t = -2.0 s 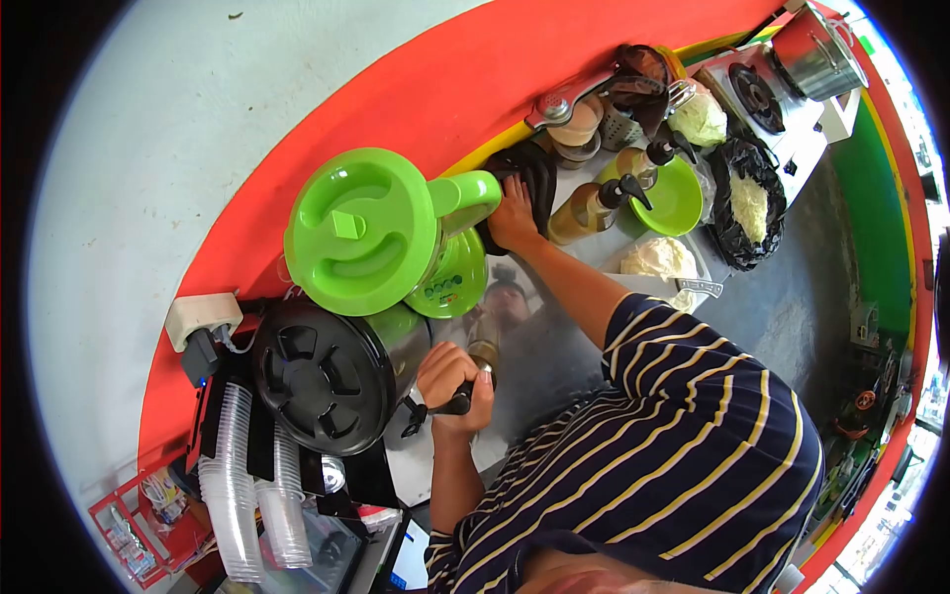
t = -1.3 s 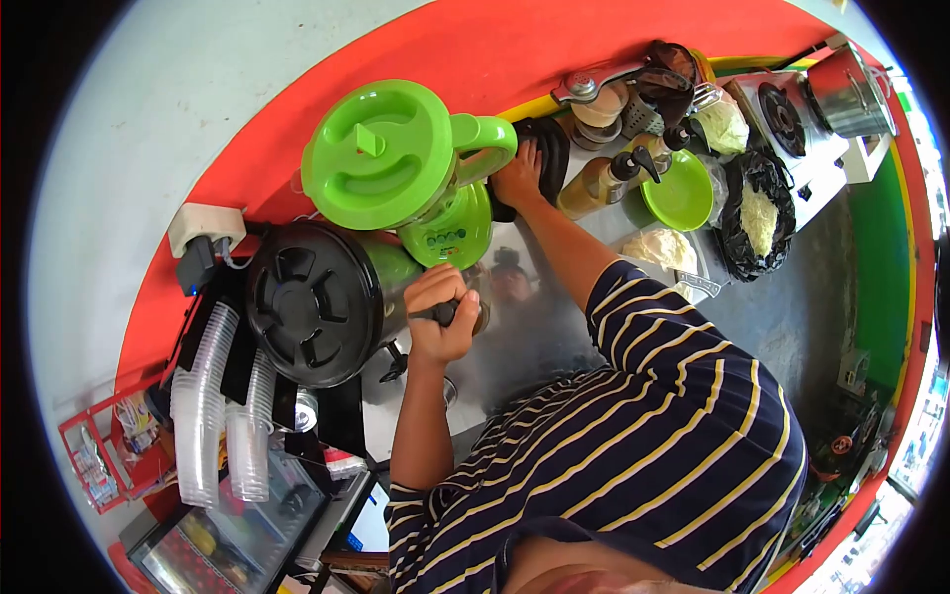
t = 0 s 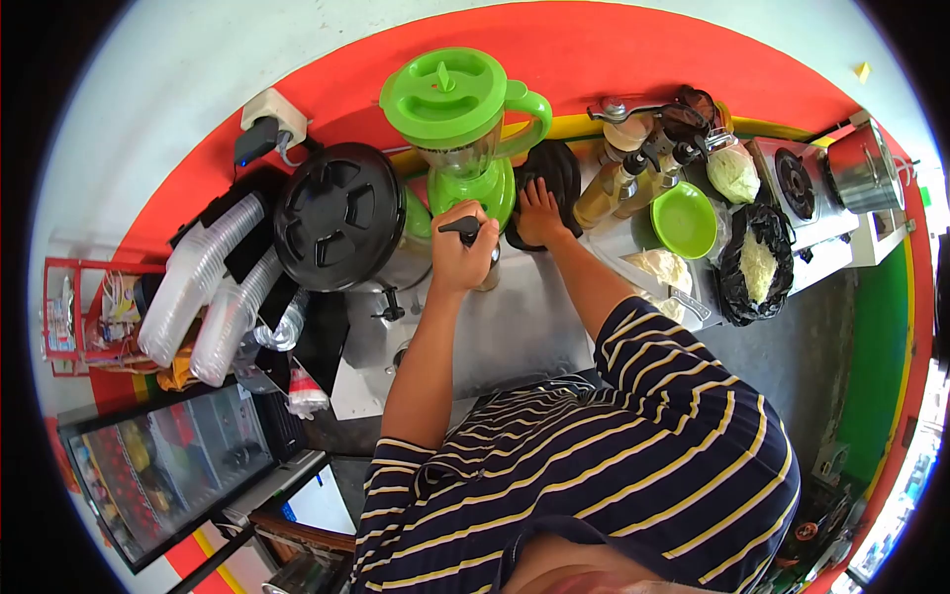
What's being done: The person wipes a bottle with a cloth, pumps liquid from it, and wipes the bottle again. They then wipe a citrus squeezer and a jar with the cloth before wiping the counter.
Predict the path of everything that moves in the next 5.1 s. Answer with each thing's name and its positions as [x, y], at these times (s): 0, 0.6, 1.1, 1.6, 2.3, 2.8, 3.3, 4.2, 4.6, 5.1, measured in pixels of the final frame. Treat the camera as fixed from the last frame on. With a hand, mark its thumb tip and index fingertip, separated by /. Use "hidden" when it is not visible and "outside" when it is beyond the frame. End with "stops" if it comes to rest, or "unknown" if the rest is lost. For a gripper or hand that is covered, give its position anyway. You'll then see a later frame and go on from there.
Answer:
glass pump bottle of yellow syrup: [484, 264] [476, 290] [477, 272] [481, 273] [559, 176] [553, 135] [541, 133] [532, 126] [536, 134] [536, 134]
black and maroon cloth: [548, 186] [541, 252] [541, 303] [541, 303] [541, 303] [541, 303] [541, 303] [541, 303] [541, 303] [530, 297]
left hand: [494, 221]/[476, 235] [499, 253]/[478, 246] [489, 295]/[459, 251] [503, 289]/[477, 245] [570, 196]/[547, 156] [577, 154]/[545, 136] [556, 155]/[528, 139] [553, 146]/[513, 129] [560, 222]/[532, 188] [531, 314]/[517, 281]
right hand: [512, 215]/[521, 190] [520, 318]/[517, 283] [487, 290]/[496, 255] [475, 274]/[494, 256] [608, 203]/[612, 173] [692, 157]/[699, 139] [661, 167]/[656, 128] [669, 207]/[676, 133] [628, 210]/[658, 150] [603, 184]/[613, 165]

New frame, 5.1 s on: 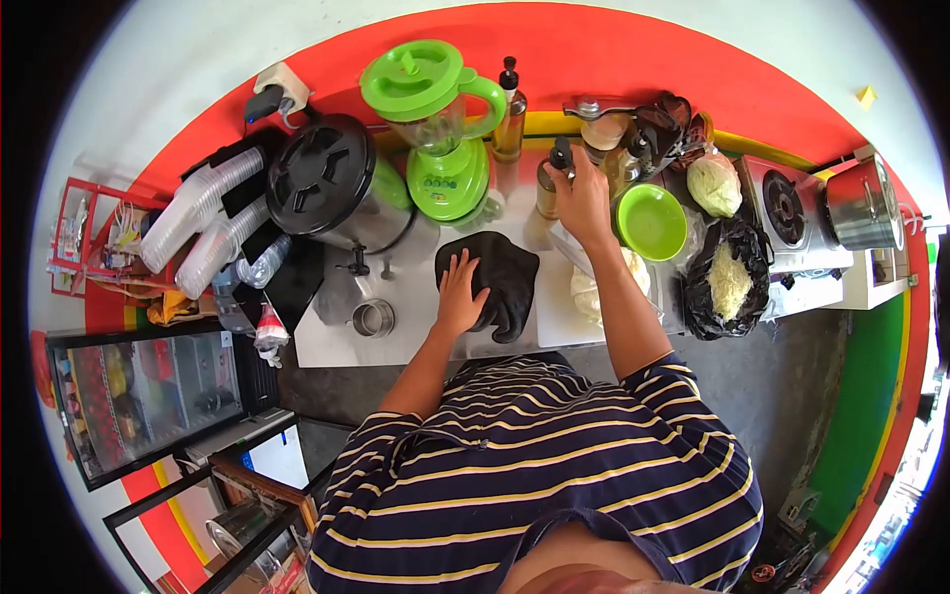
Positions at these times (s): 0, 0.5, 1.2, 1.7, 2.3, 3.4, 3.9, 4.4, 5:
glass pump bottle of yellow syrup: [554, 183] [459, 247] [439, 285] [439, 285] [439, 285] [439, 285] [439, 285] [440, 248] [440, 238]
black and maroon cloth: [494, 279] [489, 307] [489, 325] [490, 290] [482, 213] [478, 234] [461, 229] [458, 283] [461, 268]
left hand: [486, 291]/[477, 259] [469, 324]/[469, 303] [469, 324]/[453, 319] [476, 341]/[459, 324] [433, 262]/[415, 229] [433, 243]/[428, 223] [443, 256]/[436, 232] [436, 274]/[430, 251] [429, 255]/[416, 242]
right hand: [549, 167]/[562, 151] [455, 231]/[464, 211] [467, 284]/[482, 244] [504, 300]/[502, 285] [482, 194]/[470, 177] [431, 221]/[430, 204] [449, 263]/[442, 218] [449, 256]/[445, 225] [473, 224]/[484, 225]

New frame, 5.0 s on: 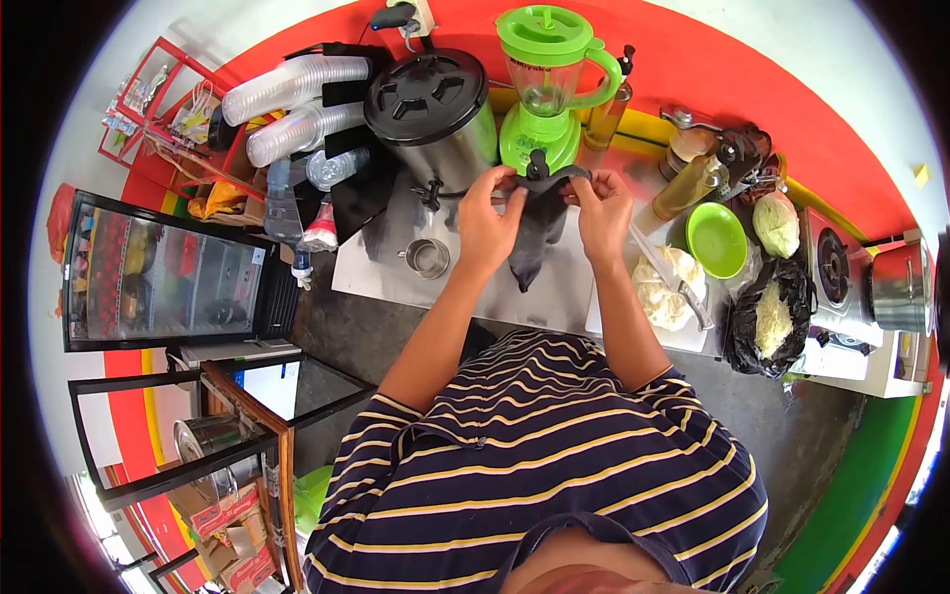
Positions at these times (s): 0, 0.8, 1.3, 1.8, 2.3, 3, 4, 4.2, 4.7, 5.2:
glass pump bottle of yellow syrup: [537, 175] [545, 201] [536, 187] [538, 199] [537, 193] [533, 188] [492, 191] [485, 189] [471, 191] [470, 192]
black and maroon cloth: [537, 223] [533, 234] [538, 200] [537, 230] [536, 211] [535, 202] [508, 204] [501, 202] stops
left hand: [522, 188]/[512, 172] [531, 211]/[526, 195] [514, 188]/[517, 182] [490, 174]/[520, 181] [502, 186]/[510, 170] [516, 180]/[520, 161] [487, 182]/[484, 172] [478, 181]/[476, 174] [453, 182]/[448, 177] [457, 180]/[451, 180]
right hand: [570, 175]/[578, 180] [522, 233]/[538, 199] [510, 198]/[513, 175] [510, 228]/[530, 197] [510, 210]/[528, 180] [507, 208]/[520, 181] [482, 220]/[493, 187] [473, 216]/[485, 181] [477, 213]/[484, 170] [480, 219]/[486, 171]

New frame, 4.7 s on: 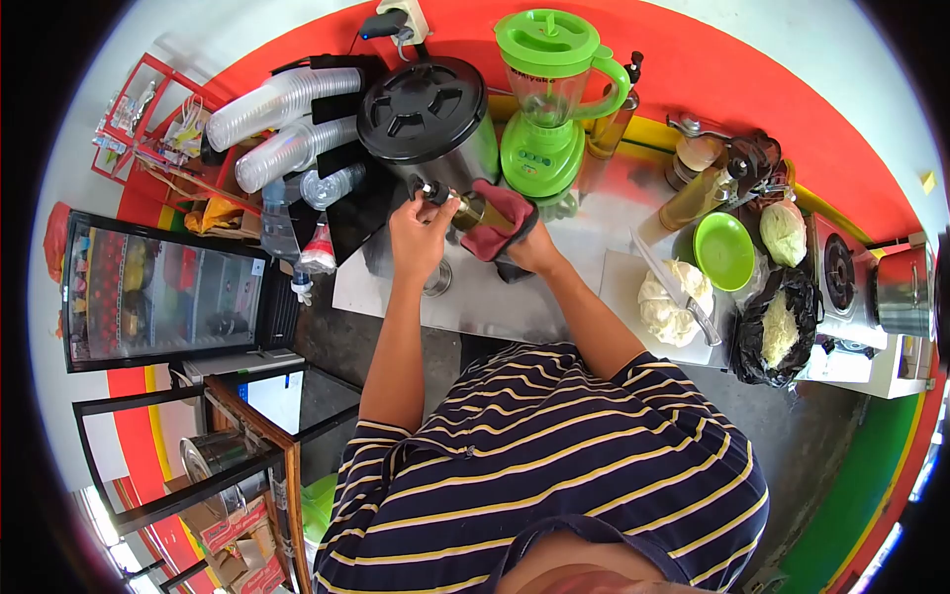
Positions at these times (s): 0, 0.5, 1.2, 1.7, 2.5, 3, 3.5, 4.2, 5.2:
glass pump bottle of yellow syrup: [472, 211] [471, 213] [485, 203] [467, 224] [468, 251] [466, 256] [482, 253] [516, 231] [648, 165]
black and maroon cloth: [500, 223] [503, 225] [505, 222] [495, 233] [482, 247] [505, 250] [510, 251] [563, 272] [569, 271]
left hand: [453, 202]/[448, 196] [457, 201]/[452, 200] [479, 192]/[468, 197] [448, 212]/[444, 207] [470, 261]/[467, 247] [442, 263]/[437, 251] [472, 267]/[463, 250] [526, 216]/[523, 207] [676, 148]/[672, 135]
right hand: [479, 234]/[485, 187] [483, 239]/[488, 189] [478, 234]/[489, 190] [480, 250]/[484, 210] [491, 283]/[470, 255] [483, 272]/[487, 236] [496, 267]/[501, 231] [575, 284]/[588, 264] [727, 215]/[744, 205]

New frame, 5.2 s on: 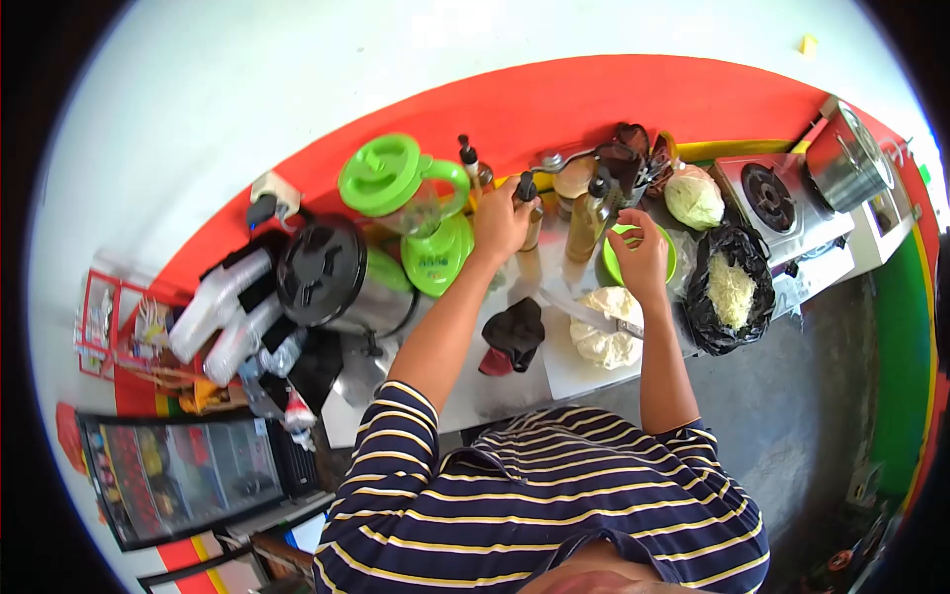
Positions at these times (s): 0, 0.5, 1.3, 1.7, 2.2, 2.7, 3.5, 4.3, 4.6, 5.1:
glass pump bottle of yellow syrup: [528, 220] [522, 192] [517, 181] stops
glass pump bottle of yellow syrup: [586, 226] [585, 225] [576, 228] [491, 276] [444, 322] [439, 327] [418, 312] [425, 309] [410, 323] [408, 321]
black and maroon cloth: [512, 336] [512, 336] [512, 336] [512, 336] [512, 336] [509, 338] [459, 335] [457, 326] [452, 329] [444, 320]
left hand: [533, 201]/[526, 190] [525, 153]/[516, 145] [547, 228]/[535, 189] [495, 276]/[478, 248] [429, 321]/[413, 304] [436, 304]/[405, 284] [411, 347]/[399, 343] [412, 314]/[401, 306] [410, 324]/[389, 308] [405, 318]/[389, 308]
right hand: [607, 235]/[620, 215] [586, 208]/[607, 178] [572, 208]/[585, 196] [481, 263]/[487, 242] [425, 319]/[431, 294] [505, 351]/[497, 329] [463, 297]/[469, 288] [421, 320]/[417, 296] [404, 315]/[403, 309] [412, 319]/[406, 302]

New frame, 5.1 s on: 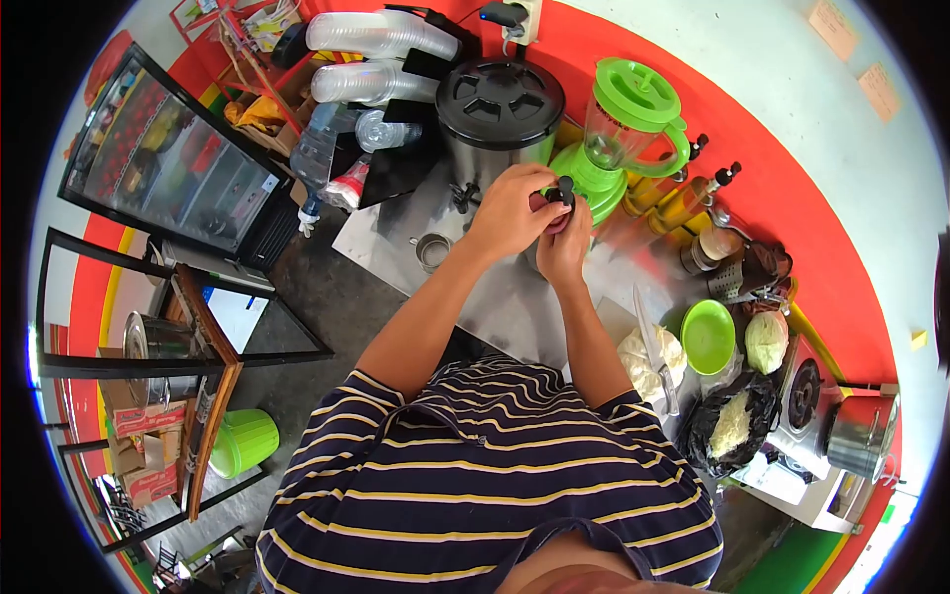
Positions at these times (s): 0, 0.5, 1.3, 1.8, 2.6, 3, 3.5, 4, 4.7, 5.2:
glass pump bottle of yellow syrup: [557, 209] [560, 207] [515, 219] [500, 209] [498, 220] [508, 228] [504, 227] [503, 237] [525, 218] [516, 234]
black and maroon cloth: [546, 238] [543, 249] [530, 251] [503, 244] [521, 247] [526, 265] [515, 257] [520, 272] [518, 262] [523, 265]
left hand: [560, 205]/[555, 185] [571, 214]/[557, 199] [496, 198]/[496, 182] [509, 210]/[498, 195] [477, 201]/[466, 191] [490, 205]/[488, 190] [498, 222]/[506, 204] [477, 217]/[483, 201] [546, 215]/[518, 203] [509, 211]/[485, 203]
right hand: [547, 212]/[560, 195] [543, 207]/[540, 199] [511, 253]/[537, 222] [489, 214]/[495, 197] [501, 250]/[524, 215] [511, 270]/[518, 234] [493, 262]/[502, 211] [505, 283]/[519, 248] [504, 226]/[525, 200] [513, 269]/[529, 236]

